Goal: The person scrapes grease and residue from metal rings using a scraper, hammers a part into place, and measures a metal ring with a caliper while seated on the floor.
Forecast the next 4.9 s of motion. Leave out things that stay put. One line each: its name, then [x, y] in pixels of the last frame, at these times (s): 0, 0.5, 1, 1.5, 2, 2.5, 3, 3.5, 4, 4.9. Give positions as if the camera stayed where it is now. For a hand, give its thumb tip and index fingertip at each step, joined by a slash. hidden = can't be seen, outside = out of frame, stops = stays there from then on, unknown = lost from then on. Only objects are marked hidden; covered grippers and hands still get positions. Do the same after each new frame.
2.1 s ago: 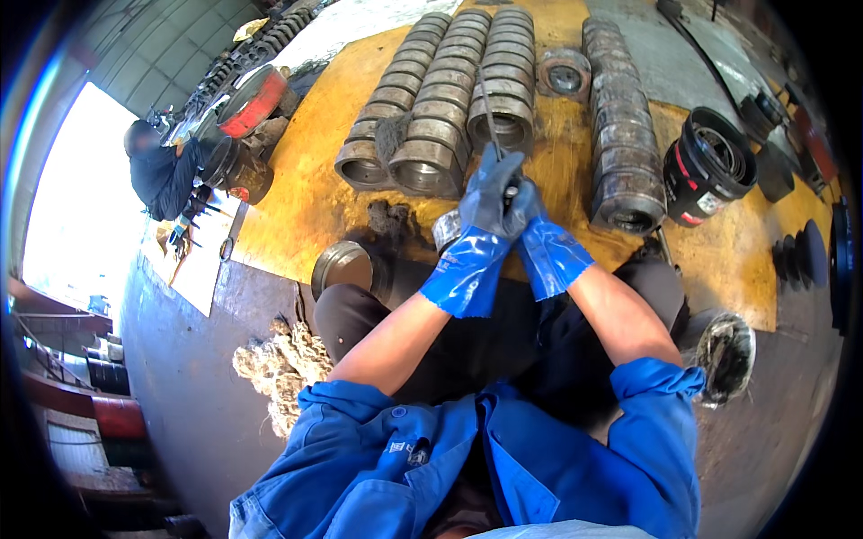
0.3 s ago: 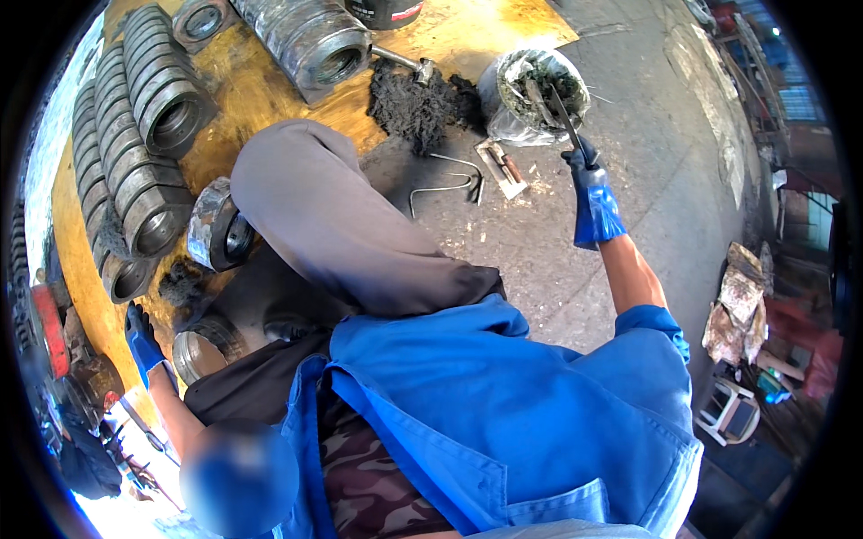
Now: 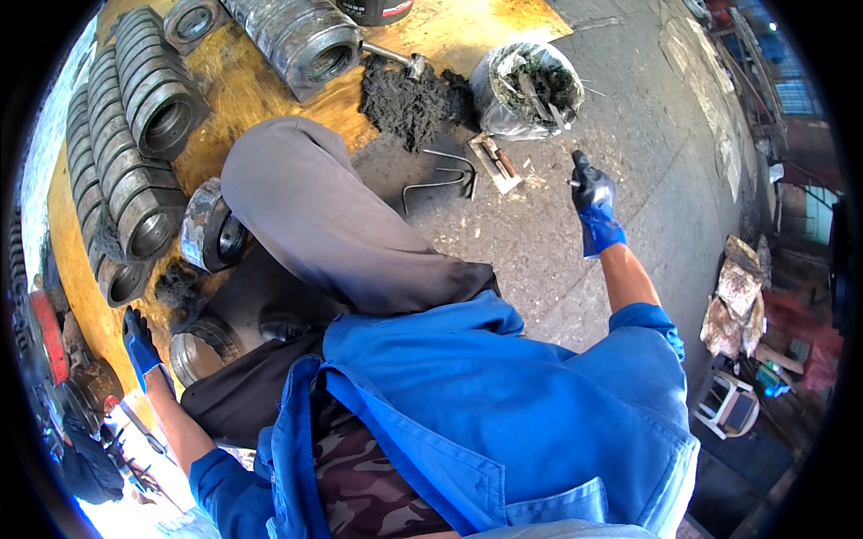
flat metal scraper with short rod: [573, 154] [563, 180] [510, 182] [444, 106] [438, 157] outside [207, 241] [187, 261] [183, 268] [180, 307]
left hand: [127, 316]/[130, 307] [129, 311]/[131, 303] [130, 312]/[132, 305] [133, 329]/[136, 325] [136, 326]/[141, 322] [131, 296]/[127, 296] [111, 294]/[110, 291] [95, 298]/[98, 291] [92, 305]/[93, 295] [91, 313]/[92, 303]
right hand: [580, 174]/[577, 159] [566, 187]/[576, 208] [532, 184]/[533, 189] [449, 130]/[455, 130] [447, 172]/[460, 182] outside [223, 221]/[213, 227] [196, 247]/[197, 240] [196, 256]/[193, 247] [193, 301]/[188, 295]

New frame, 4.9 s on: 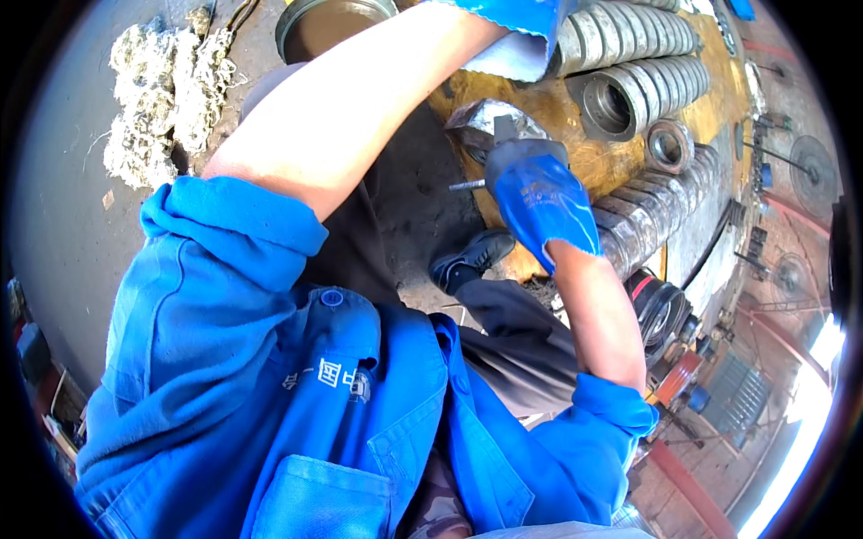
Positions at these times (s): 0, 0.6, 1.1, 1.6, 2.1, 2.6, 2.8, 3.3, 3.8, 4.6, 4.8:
flat metal scraper with short rod: [506, 133] [506, 143] [495, 145] [500, 143] [508, 140] [537, 180] [561, 172] [562, 192] [571, 206] stops
left hand: outside outside outside outside outside [599, 9]/outside [594, 5]/outside [603, 15]/outside [615, 31]/[602, 11] [574, 9]/outside [574, 9]/outside
right hand: [514, 175]/[513, 155] [508, 169]/[508, 150] [500, 162]/[498, 142] [506, 170]/[501, 152] [527, 177]/[522, 156] [556, 218]/[555, 197] [569, 214]/[567, 190] [575, 224]/[570, 196] [578, 233]/[573, 209] [577, 237]/[570, 215] [576, 241]/[569, 218]

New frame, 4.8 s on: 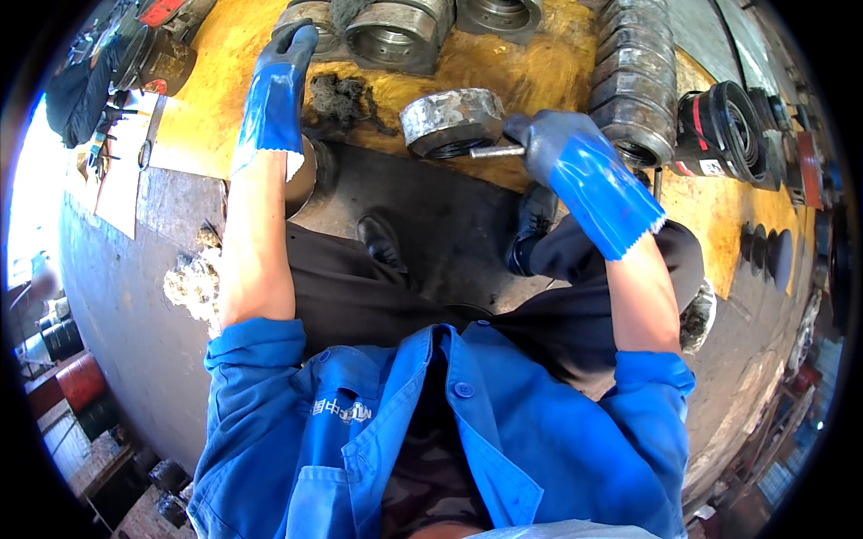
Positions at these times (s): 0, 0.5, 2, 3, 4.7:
right hand: [541, 150]/[521, 137] [536, 145]/[518, 133] [520, 136]/[509, 127] [523, 143]/[512, 134] [525, 142]/[507, 132]

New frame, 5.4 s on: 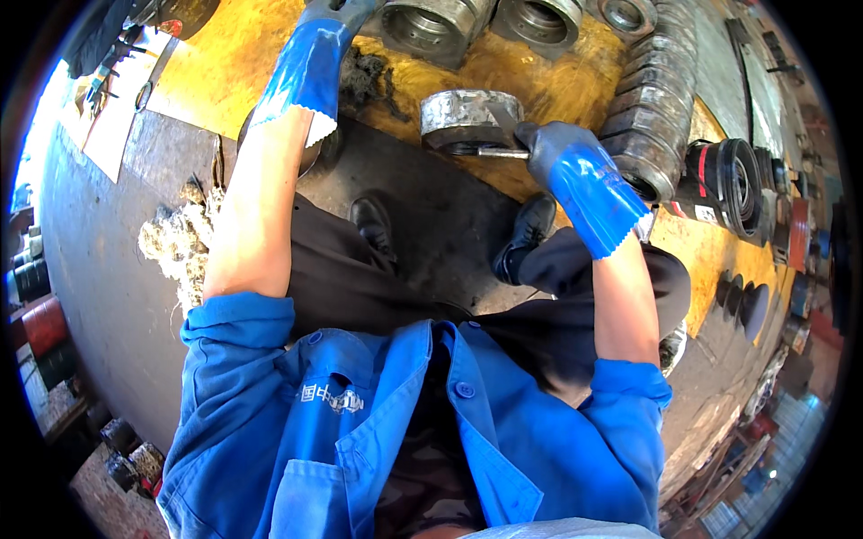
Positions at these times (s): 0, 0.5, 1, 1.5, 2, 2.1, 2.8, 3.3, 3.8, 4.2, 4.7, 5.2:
flat metal scraper with short rod: [510, 124] [480, 125] [470, 130] [473, 118] [460, 127] [469, 124] [491, 125] [523, 134] [540, 139] [548, 146] stops
left hand: outside outside outside outside outside outside outside [369, 5]/outside [401, 17]/[398, 13] [408, 24]/[405, 19] [420, 26]/[412, 23] [418, 24]/[413, 20]
right hand: [544, 155]/[524, 140] [499, 143]/[497, 140] [493, 151]/[497, 148] [498, 145]/[498, 140] [490, 140]/[486, 130] [499, 140]/[496, 131] [514, 140]/[504, 127] [553, 167]/[533, 150] [560, 171]/[546, 156] [565, 175]/[558, 171] [563, 165]/[555, 167] [567, 167]/[557, 162]

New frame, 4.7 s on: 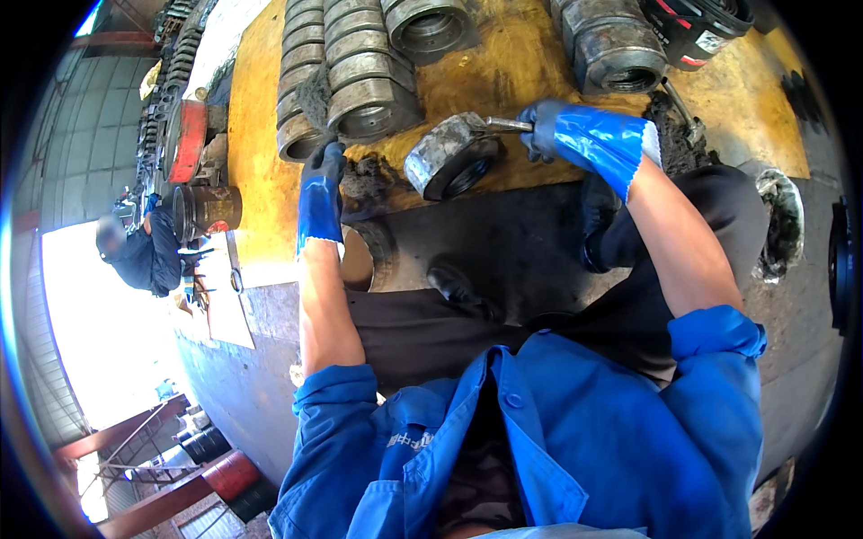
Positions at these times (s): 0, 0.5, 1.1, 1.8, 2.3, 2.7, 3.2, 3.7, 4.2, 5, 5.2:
flat metal scraper with short rod: [504, 128] [508, 131] [507, 128] [489, 124] [484, 139] [488, 134] outside outside outside [468, 86] [474, 98]
metal ring housing with flat base: [452, 156] [452, 156] [452, 156] [452, 156] [452, 156] [452, 156] [454, 152] [453, 154] [435, 139] [426, 147] [426, 147]
left hand: [336, 144]/[337, 140] [334, 144]/[335, 138] [328, 144]/[329, 136] [329, 144]/[329, 137] [333, 151]/[333, 143] [370, 158]/[354, 140] [448, 181]/[415, 162] [406, 162]/[417, 156] [408, 137]/[384, 150] [275, 181]/[253, 179] [289, 186]/[268, 180]
right hand: [529, 137]/[528, 143] [533, 135]/[528, 136] [526, 134]/[532, 142] [512, 131]/[514, 136] [525, 148]/[514, 145] [505, 135]/[499, 133] outside outside outside [485, 78]/[475, 72] [499, 88]/[492, 84]

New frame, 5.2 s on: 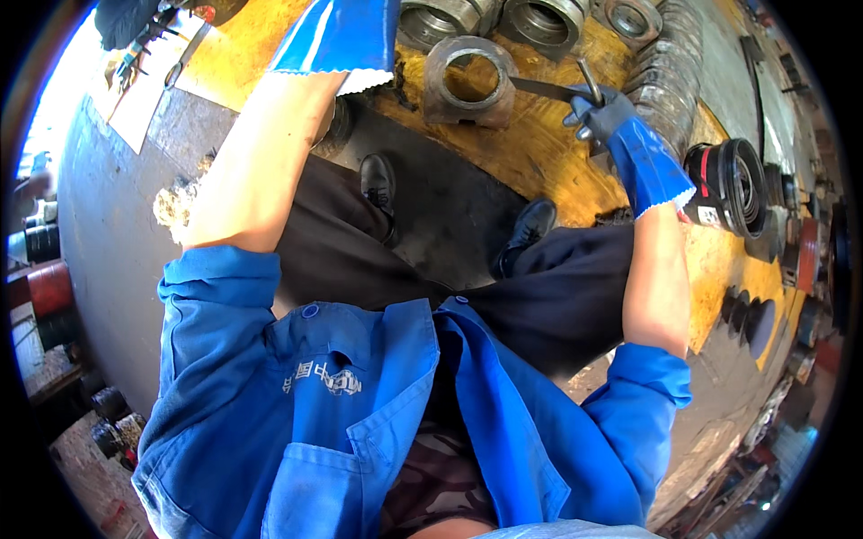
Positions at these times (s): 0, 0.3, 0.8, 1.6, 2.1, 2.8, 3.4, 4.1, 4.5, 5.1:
flat metal scraper with short rod: [550, 90] [552, 119] [533, 106] [527, 65] [489, 72] [517, 58] [493, 73] [484, 80] [483, 78] [475, 79]
left hand: [369, 4]/outside [387, 3]/outside outside outside outside outside outside outside outside unknown
right hand: [576, 102]/[570, 95] [578, 125]/[569, 118] [553, 105]/[548, 100] [544, 58]/[548, 65] [508, 64]/[511, 69] [505, 58]/[512, 53] [499, 64]/[505, 59] [500, 62]/[504, 61] [499, 61]/[503, 62] [488, 69]/[497, 61]

